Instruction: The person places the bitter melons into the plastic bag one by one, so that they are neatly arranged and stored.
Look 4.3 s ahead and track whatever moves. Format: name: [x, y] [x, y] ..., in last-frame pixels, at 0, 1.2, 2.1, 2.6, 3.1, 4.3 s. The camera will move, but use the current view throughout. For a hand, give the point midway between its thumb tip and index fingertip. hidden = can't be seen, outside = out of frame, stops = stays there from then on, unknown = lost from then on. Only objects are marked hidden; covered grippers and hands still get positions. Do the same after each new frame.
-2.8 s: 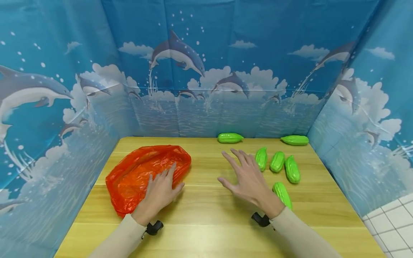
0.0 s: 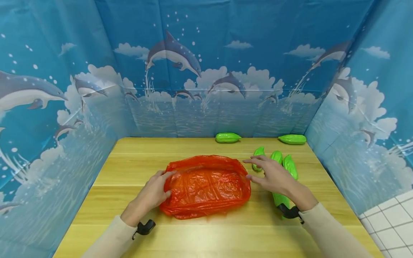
green bitter melon: [281, 199] [280, 198] [278, 157] [258, 155] [236, 155] [211, 167]
right hand: [252, 169] [278, 186] [285, 154] [263, 153] [241, 156] [215, 165]

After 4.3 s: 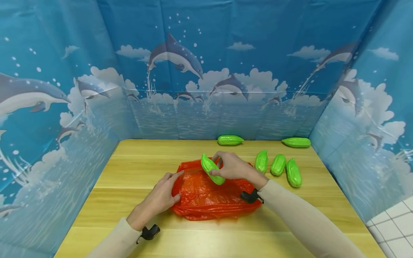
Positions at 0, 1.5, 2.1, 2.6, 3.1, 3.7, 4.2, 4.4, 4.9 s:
green bitter melon: [212, 170] [186, 190] stops
right hand: [216, 168] [223, 158] [251, 149] [263, 151] [265, 155] stops

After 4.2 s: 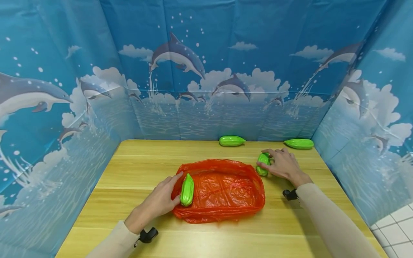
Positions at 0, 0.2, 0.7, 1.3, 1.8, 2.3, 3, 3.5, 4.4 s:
green bitter melon: [263, 164] [263, 164] [262, 164] [264, 164] [262, 160] [263, 158] [264, 155] [261, 153] [256, 152]
right hand: [266, 157] [265, 156] [264, 157] [266, 156] [265, 153] [265, 150] [265, 148] [264, 146] [258, 145]

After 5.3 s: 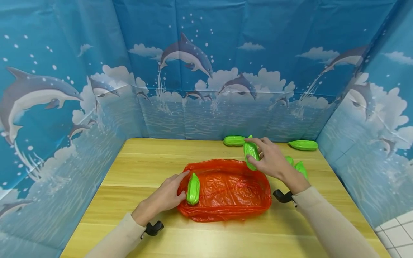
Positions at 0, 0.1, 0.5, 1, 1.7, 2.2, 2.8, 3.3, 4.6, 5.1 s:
green bitter melon: [251, 154] [250, 155] [246, 158] [241, 162] [231, 167] [225, 171] [219, 176] [214, 182] [209, 188] [209, 188]
right hand: [251, 148] [250, 149] [246, 152] [240, 155] [230, 161] [223, 165] [218, 170] [214, 177] [212, 182] [213, 183]

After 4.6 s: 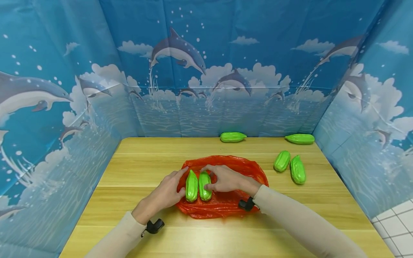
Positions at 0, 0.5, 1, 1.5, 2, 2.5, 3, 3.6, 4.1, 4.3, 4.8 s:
green bitter melon: [232, 137] [232, 137] [232, 137] [232, 137] [232, 137] [232, 137] [232, 137] [233, 137] [234, 141] [235, 143] [237, 145]
right hand: [209, 180] [210, 181] [211, 176] [215, 166] [225, 149] [235, 139] [241, 134] [241, 138] [241, 142] [242, 143] [244, 144]

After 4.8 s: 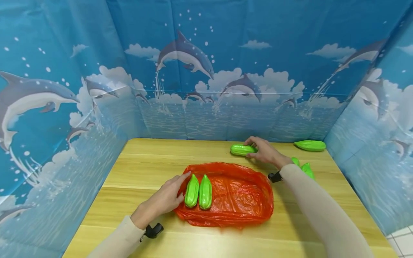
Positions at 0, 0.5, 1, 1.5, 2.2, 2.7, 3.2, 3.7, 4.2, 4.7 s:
green bitter melon: [244, 150] [247, 148] [249, 148] [250, 148] [252, 147] [253, 148] [251, 151] [249, 154] [245, 156] [239, 159]
right hand: [251, 150] [254, 149] [256, 149] [256, 147] [257, 146] [259, 146] [258, 147] [257, 148] [252, 149] [246, 150]

